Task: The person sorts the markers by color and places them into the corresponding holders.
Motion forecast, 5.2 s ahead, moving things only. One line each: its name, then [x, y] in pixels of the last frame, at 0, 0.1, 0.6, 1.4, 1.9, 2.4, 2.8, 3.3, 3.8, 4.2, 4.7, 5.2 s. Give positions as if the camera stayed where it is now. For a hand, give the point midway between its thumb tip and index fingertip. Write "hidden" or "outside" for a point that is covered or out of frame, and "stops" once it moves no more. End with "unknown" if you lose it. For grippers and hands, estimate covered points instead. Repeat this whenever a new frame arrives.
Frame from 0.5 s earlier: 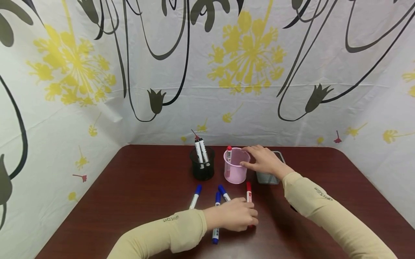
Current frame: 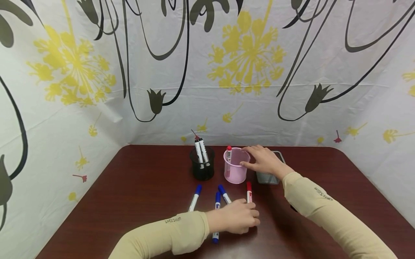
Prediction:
red-capped white marker: [250, 203] [250, 203] [249, 203] [251, 213] [246, 208] [244, 198] [240, 188] [235, 172] [232, 158] [234, 146] [236, 138] [237, 138]
left hand: [256, 225] [257, 226] [258, 224] [262, 227] [258, 213] [253, 195] [247, 181] [243, 162] [240, 147] [240, 133] [242, 124] [244, 125]

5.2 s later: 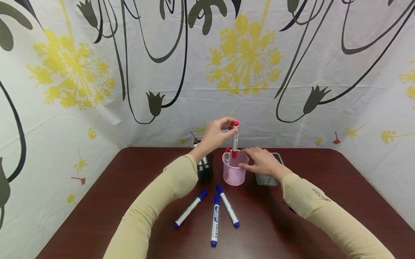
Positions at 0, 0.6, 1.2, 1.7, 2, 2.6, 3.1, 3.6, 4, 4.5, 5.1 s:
red-capped white marker: [235, 140] [234, 152] [234, 162] stops
blue-capped white marker: [191, 209] [191, 209] [191, 209] [191, 209] [191, 209] [191, 209] [191, 209] [191, 210] [190, 212] [201, 211] [220, 215]
left hand: [242, 127] [241, 142] [240, 152] [237, 148] [231, 148] [205, 186] [193, 206] [194, 218] [197, 218] [209, 212] [229, 215]
right hand: [244, 160] [244, 160] [244, 160] [244, 160] [247, 157] [272, 154] [278, 159] stops

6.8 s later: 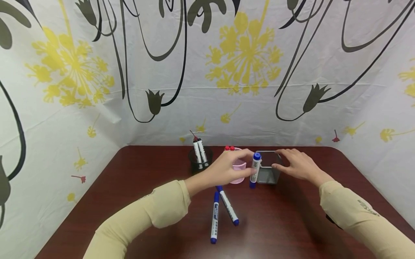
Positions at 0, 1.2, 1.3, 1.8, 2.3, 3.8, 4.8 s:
blue-capped white marker: [255, 170] [263, 144] [263, 142] [264, 136] [267, 135] [266, 165] [266, 167]
left hand: [261, 167] [269, 138] [270, 136] [272, 129] [275, 128] [273, 159] [272, 161]

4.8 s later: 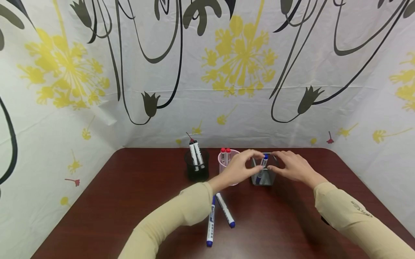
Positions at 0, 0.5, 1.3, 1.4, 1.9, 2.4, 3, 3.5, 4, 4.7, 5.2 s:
blue-capped white marker: [211, 220] [211, 220] [211, 220] [211, 220] [211, 220] [212, 222] [216, 223] [226, 215] [237, 204] [247, 179] [248, 167]
left hand: [268, 163] [249, 203] [215, 226] [215, 228] [218, 232] [217, 233] [225, 225] [233, 216] [244, 202] [254, 175] [256, 163]

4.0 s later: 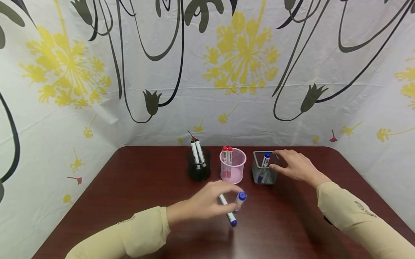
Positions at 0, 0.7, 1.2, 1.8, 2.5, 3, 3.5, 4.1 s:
blue-capped white marker: [239, 203] [249, 178] [250, 166] [251, 159] [254, 150] [257, 142] [259, 137] [265, 137]
left hand: [246, 201] [256, 174] [258, 161] [259, 154] [261, 144] [264, 136] [266, 130] [273, 130]

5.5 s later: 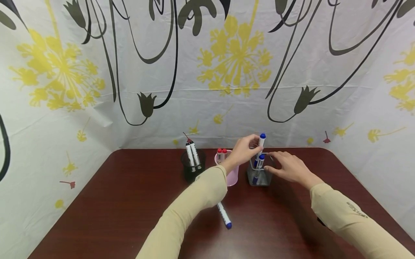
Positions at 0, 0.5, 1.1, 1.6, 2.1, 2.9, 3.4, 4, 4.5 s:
blue-capped white marker: [259, 150] [258, 155] [255, 160] [254, 166] stops
left hand: [267, 144] [265, 150] [261, 153] [262, 158] [261, 155] [250, 181] [239, 208] [233, 218] [230, 221]

